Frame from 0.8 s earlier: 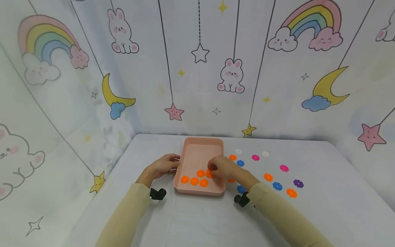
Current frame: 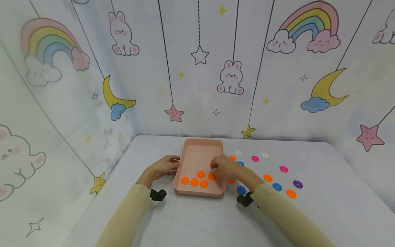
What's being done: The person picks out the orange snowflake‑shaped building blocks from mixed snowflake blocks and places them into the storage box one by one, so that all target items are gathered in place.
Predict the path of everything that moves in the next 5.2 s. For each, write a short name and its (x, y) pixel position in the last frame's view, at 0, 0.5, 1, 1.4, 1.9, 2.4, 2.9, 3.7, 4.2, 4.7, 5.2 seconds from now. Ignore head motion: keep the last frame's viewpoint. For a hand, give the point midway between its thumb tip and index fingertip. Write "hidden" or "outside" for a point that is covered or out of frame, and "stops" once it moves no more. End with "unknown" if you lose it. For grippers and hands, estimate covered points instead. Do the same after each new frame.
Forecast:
orange snowflake block: (268, 178) (268, 178) (268, 178) (268, 178) (268, 177) (265, 174) (239, 166) (203, 160) (194, 165) (192, 167) (192, 169)
right hand: (213, 172) (239, 164) (264, 173) (269, 179) (270, 180) (267, 174) (241, 166) (206, 161) (198, 164) (195, 167) (200, 166)

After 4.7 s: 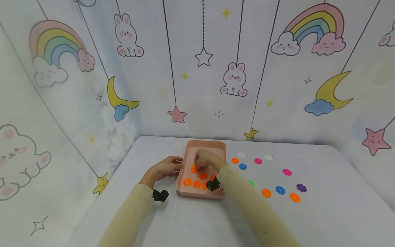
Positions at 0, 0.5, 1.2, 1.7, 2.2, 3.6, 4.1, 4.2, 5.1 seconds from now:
orange snowflake block: (295, 198) (295, 198) (295, 198) (295, 198) (296, 198) (283, 186) (248, 169) (240, 167) (211, 167)
right hand: (197, 169) (203, 167) (240, 161) (270, 170) (295, 190) (286, 186) (251, 169) (243, 167) (212, 167)

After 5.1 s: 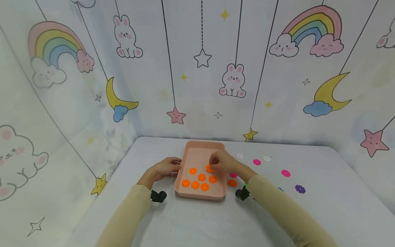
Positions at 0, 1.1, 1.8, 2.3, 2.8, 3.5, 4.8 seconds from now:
orange snowflake block: (265, 194) (265, 194) (265, 194) (265, 194) (265, 194) (262, 190) (206, 165)
right hand: (211, 168) (221, 161) (257, 175) (269, 191) (268, 193) (264, 188) (208, 164)

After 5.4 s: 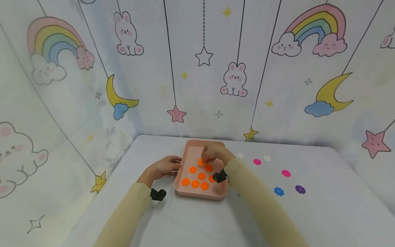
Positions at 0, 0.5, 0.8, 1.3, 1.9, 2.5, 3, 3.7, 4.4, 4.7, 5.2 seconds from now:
orange snowflake block: (235, 161) (235, 161) (235, 161) (235, 161) (235, 161) (233, 161) (233, 161) (225, 154) (211, 159) stops
right hand: (203, 160) (204, 163) (206, 159) (224, 161) (240, 164) (236, 161) (236, 162) (228, 154) (214, 158) stops

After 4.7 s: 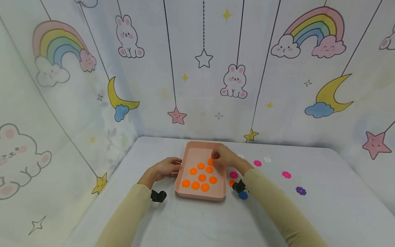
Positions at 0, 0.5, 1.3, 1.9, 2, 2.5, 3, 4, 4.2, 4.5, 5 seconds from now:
orange snowflake block: (232, 183) (232, 183) (232, 183) (232, 183) (232, 183) (233, 184) (233, 184) (225, 165) (217, 158) (208, 154) (205, 156)
right hand: (214, 161) (213, 161) (229, 161) (237, 177) (237, 180) (235, 185) (235, 185) (228, 165) (220, 159) (212, 154) (208, 155)

